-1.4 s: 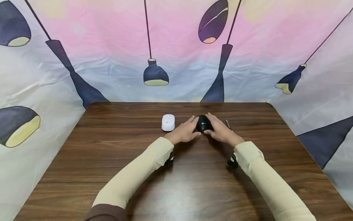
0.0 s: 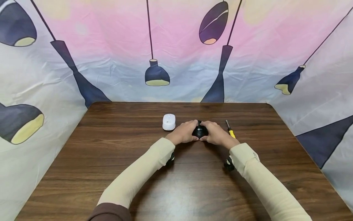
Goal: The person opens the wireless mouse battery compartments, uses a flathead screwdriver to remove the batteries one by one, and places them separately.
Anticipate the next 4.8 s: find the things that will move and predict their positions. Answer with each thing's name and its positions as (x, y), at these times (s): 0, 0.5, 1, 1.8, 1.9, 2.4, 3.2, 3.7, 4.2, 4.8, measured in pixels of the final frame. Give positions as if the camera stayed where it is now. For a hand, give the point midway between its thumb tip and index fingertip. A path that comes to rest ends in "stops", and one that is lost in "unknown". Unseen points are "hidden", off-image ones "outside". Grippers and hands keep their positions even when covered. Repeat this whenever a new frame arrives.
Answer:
black wireless mouse: (200, 130) (198, 135) (196, 135) (196, 133) (195, 133) (194, 130) (193, 139) stops
right hand: (196, 131) (194, 135) (193, 136) (193, 133) (193, 133) (192, 130) (191, 131) stops

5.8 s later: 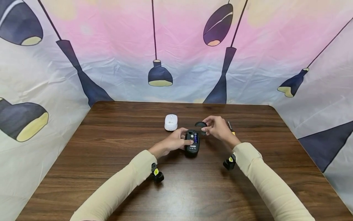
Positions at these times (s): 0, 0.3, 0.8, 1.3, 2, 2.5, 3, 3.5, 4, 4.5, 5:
black wireless mouse: (192, 142) (191, 143) (191, 142) (191, 142) (190, 141) (188, 142) (188, 140) (186, 139) stops
yellow-handled screwdriver: (233, 132) (233, 132) (233, 132) (233, 132) (233, 132) (233, 132) (233, 134) (234, 130) (229, 124) (223, 122) (216, 123)
right hand: (198, 126) (200, 131) (203, 124) (205, 124) (216, 120) (226, 133) (231, 143) (233, 137) (230, 126) (224, 121) (215, 121)

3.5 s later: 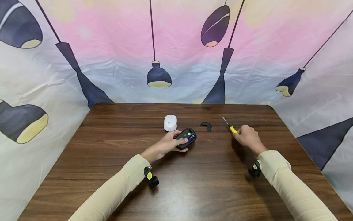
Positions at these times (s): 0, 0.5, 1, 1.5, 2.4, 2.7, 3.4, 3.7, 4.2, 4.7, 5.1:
yellow-handled screwdriver: (232, 129) (227, 123) (222, 122) (214, 123) (206, 128) (205, 130) (212, 130) (213, 132) (214, 135) stops
right hand: (232, 137) (229, 125) (223, 121) (214, 121) (205, 126) (204, 127) (215, 129) (216, 131) (215, 135) stops

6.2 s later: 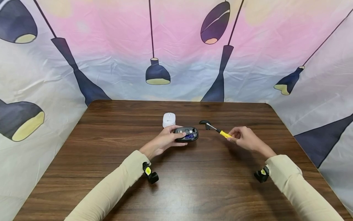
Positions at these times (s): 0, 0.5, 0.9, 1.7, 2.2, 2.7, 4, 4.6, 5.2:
blue battery: (189, 136) (190, 137) (190, 137) (191, 137) (193, 138) (193, 139) (191, 140) (195, 135) (207, 129)
right hand: (225, 139) (228, 143) (228, 142) (226, 136) (211, 136) (197, 137) (191, 140) (194, 134) (206, 127)

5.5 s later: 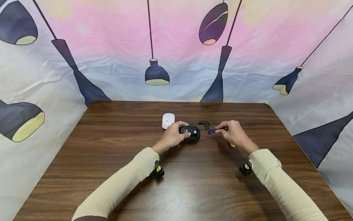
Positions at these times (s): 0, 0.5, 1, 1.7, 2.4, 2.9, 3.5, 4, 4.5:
left hand: (185, 129) (186, 131) (187, 133) (186, 128) (185, 127) (177, 131) (162, 129) (162, 123) (163, 126)
right hand: (212, 130) (215, 133) (217, 133) (217, 130) (218, 130) (215, 130) (176, 135) (166, 126) (166, 128)

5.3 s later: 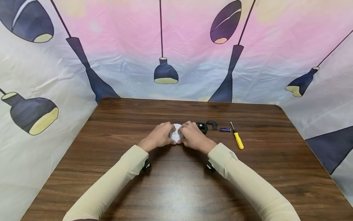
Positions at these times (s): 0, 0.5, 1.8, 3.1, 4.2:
white wireless mouse: (176, 133) (179, 142) (193, 151) (195, 146) (194, 144)
left hand: (171, 137) (173, 147) (187, 158) (190, 147) (189, 137)
right hand: (174, 138) (176, 147) (190, 156) (193, 147) (193, 137)

